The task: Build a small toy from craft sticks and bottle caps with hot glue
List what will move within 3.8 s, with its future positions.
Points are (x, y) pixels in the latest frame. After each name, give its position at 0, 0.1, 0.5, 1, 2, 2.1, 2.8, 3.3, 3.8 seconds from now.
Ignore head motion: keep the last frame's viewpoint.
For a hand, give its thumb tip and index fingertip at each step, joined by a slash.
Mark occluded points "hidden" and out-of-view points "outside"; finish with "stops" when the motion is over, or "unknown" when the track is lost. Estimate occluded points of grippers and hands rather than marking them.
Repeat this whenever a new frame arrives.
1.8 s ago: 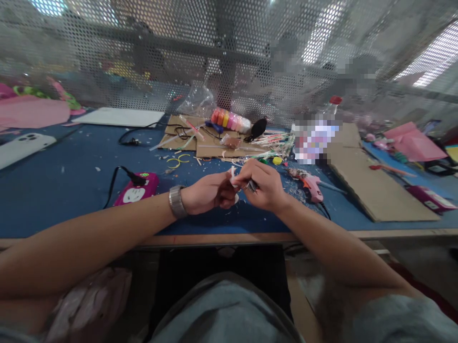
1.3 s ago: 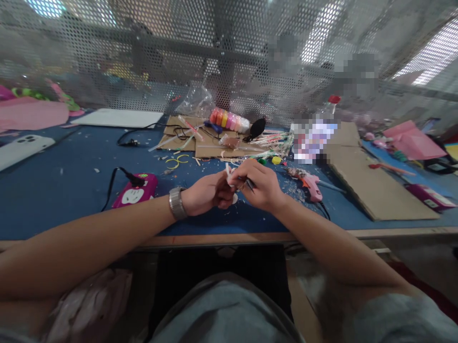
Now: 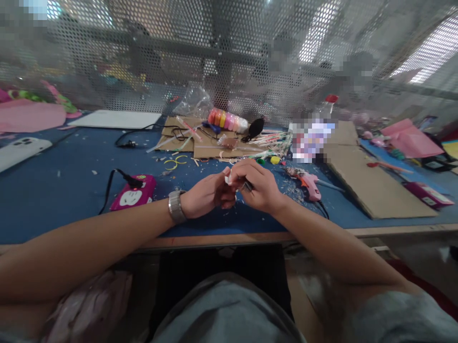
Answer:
white bottle cap: (228, 179) (231, 177) (227, 172) (230, 176) (229, 176) (230, 174) (229, 179) (215, 164) (216, 159)
thin white plastic strip: (227, 171) (221, 157) (230, 164) (221, 153) (230, 168) (238, 169) (248, 164) (237, 149) (234, 179)
red utility knife: (248, 185) (251, 179) (249, 177) (252, 178) (249, 181) (250, 177) (249, 183) (254, 164) (251, 165)
left hand: (242, 171)/(231, 186) (239, 168)/(230, 183) (236, 169)/(231, 182) (237, 167)/(230, 184) (236, 165)/(231, 185) (234, 163)/(232, 183) (234, 164)/(233, 187) (218, 158)/(224, 165) (224, 164)/(218, 157)
right hand: (235, 179)/(233, 185) (231, 178)/(232, 180) (232, 175)/(236, 180) (231, 178)/(232, 179) (231, 178)/(234, 182) (231, 177)/(234, 179) (233, 183)/(234, 188) (236, 167)/(240, 169) (234, 170)/(237, 169)

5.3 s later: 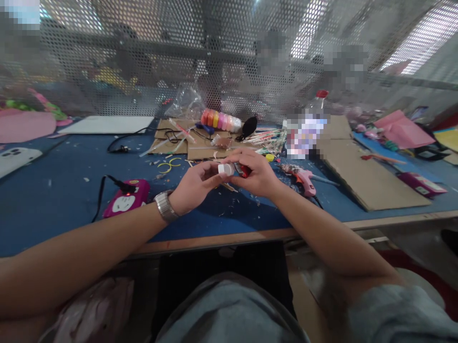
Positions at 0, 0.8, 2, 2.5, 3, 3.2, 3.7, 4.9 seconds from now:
white bottle cap: (223, 170) (224, 172) (222, 172) (228, 161) (232, 156) (233, 154) (235, 151) (228, 162)
white bottle cap: (228, 170) (228, 172) (226, 172) (233, 162) (237, 156) (239, 154) (241, 151) hidden
red utility knife: (243, 171) (243, 173) (243, 174) (249, 165) (251, 159) (251, 158) (254, 155) (245, 163)
yellow cap with craft sticks: (228, 186) (228, 186) (228, 186) (228, 186) (216, 183) (216, 183) (215, 177) (211, 169)
left hand: (233, 174)/(228, 172) (235, 177)/(230, 172) (232, 178)/(227, 169) (211, 168)/(213, 157) (216, 191)/(223, 181) (216, 189)/(222, 183) (222, 182)/(222, 179) (222, 173)/(223, 159)
right hand: (222, 180)/(221, 166) (222, 182)/(220, 168) (222, 182)/(220, 167) (225, 170)/(229, 159) (230, 164)/(233, 152) (230, 162)/(233, 150) (230, 158)/(235, 148) (227, 169)/(229, 159)

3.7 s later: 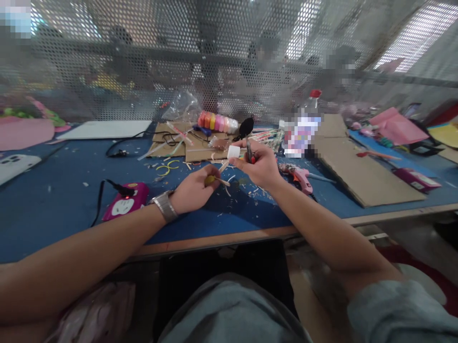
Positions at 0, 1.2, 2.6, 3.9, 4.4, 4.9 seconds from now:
white bottle cap: (232, 152) (226, 163) (221, 170) (219, 172) (220, 173) (222, 177)
red utility knife: (250, 155) (242, 164) (239, 171) (237, 174) (237, 174) (239, 169)
yellow cap with craft sticks: (213, 178) (208, 171) (201, 170) (203, 172) stops
left hand: (220, 184)/(219, 181) (220, 174)/(220, 161) (219, 168)/(213, 157) (223, 173)/(216, 159) (222, 173)/(216, 159) (226, 180)/(220, 159)
right hand: (227, 159)/(232, 149) (224, 170)/(226, 160) (216, 178)/(216, 166) (216, 184)/(214, 169) (216, 184)/(214, 168) (227, 180)/(220, 178)

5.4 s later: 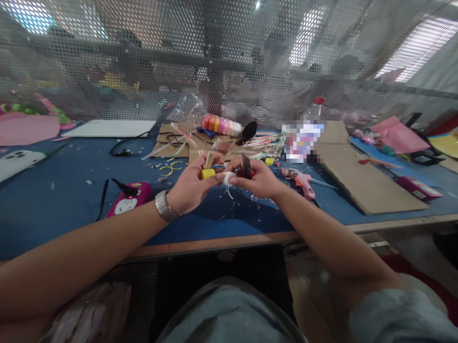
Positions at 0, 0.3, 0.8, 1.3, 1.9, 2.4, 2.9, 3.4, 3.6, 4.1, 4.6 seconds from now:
left hand: (227, 175)/(221, 159) (226, 173)/(217, 156) (228, 172)/(222, 163) (232, 181)/(225, 162) (231, 181)/(223, 162) (230, 179)/(223, 161) (230, 178)/(224, 160) (230, 176)/(225, 160) (229, 174)/(225, 160) (232, 178)/(227, 163) (233, 181)/(228, 167)
right hand: (227, 183)/(226, 176) (223, 189)/(217, 175) (225, 181)/(221, 169) (227, 177)/(222, 170) (227, 179)/(226, 170) (225, 179)/(229, 170) (225, 185)/(228, 171) (225, 183)/(225, 170) stops

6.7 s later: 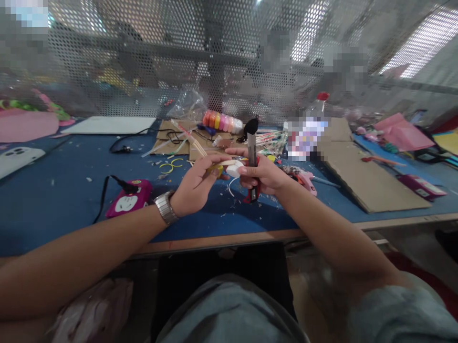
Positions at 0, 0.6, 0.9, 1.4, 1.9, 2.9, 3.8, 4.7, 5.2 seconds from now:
white bottle cap: (234, 169) (235, 169) (236, 169) (236, 160) (243, 149) (234, 159) (228, 172) (215, 160) (220, 165)
red utility knife: (253, 173) (253, 174) (253, 173) (255, 169) (260, 162) (255, 165) (250, 167) (237, 168) (241, 171)
yellow cap with craft sticks: (218, 169) (218, 168) (217, 169) (212, 166) (217, 179) (215, 183) hidden (213, 177) (213, 177)
left hand: (225, 168)/(231, 161) (226, 172)/(233, 161) (223, 171)/(233, 162) (215, 167)/(224, 157) (222, 182)/(228, 176) (222, 189)/(223, 179) (232, 167)/(230, 176) (224, 164)/(216, 156) (230, 174)/(222, 160)
right hand: (237, 172)/(226, 152) (239, 171)/(225, 153) (240, 170)/(225, 153) (237, 160)/(234, 150) (243, 145)/(246, 141) (233, 162)/(236, 149) (224, 181)/(227, 160) (235, 170)/(229, 156) (290, 162)/(300, 173)

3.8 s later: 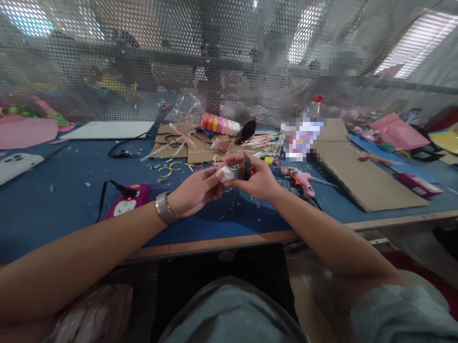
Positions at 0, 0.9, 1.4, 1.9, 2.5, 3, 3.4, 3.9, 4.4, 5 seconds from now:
white bottle cap: (225, 174) (212, 163) (218, 168) (218, 168) (227, 183) (229, 199) (227, 194) (227, 195) (226, 199) (227, 200)
red utility knife: (247, 169) (235, 170) (239, 173) stops
pink hot glue gun: (303, 182) (303, 182) (303, 182) (286, 168) (250, 137) (262, 152) (270, 154) (268, 157) (259, 142) (255, 158)
left hand: (228, 170)/(228, 178) (221, 166)/(213, 159) (228, 176)/(219, 162) (225, 174)/(218, 162) (230, 190)/(227, 178) (232, 206)/(233, 197) (229, 199)/(229, 190) (231, 201)/(227, 192) (226, 206)/(230, 196) (228, 206)/(231, 197)
right hand: (221, 184)/(224, 163) (233, 172)/(227, 159) (287, 163)/(298, 174) unknown

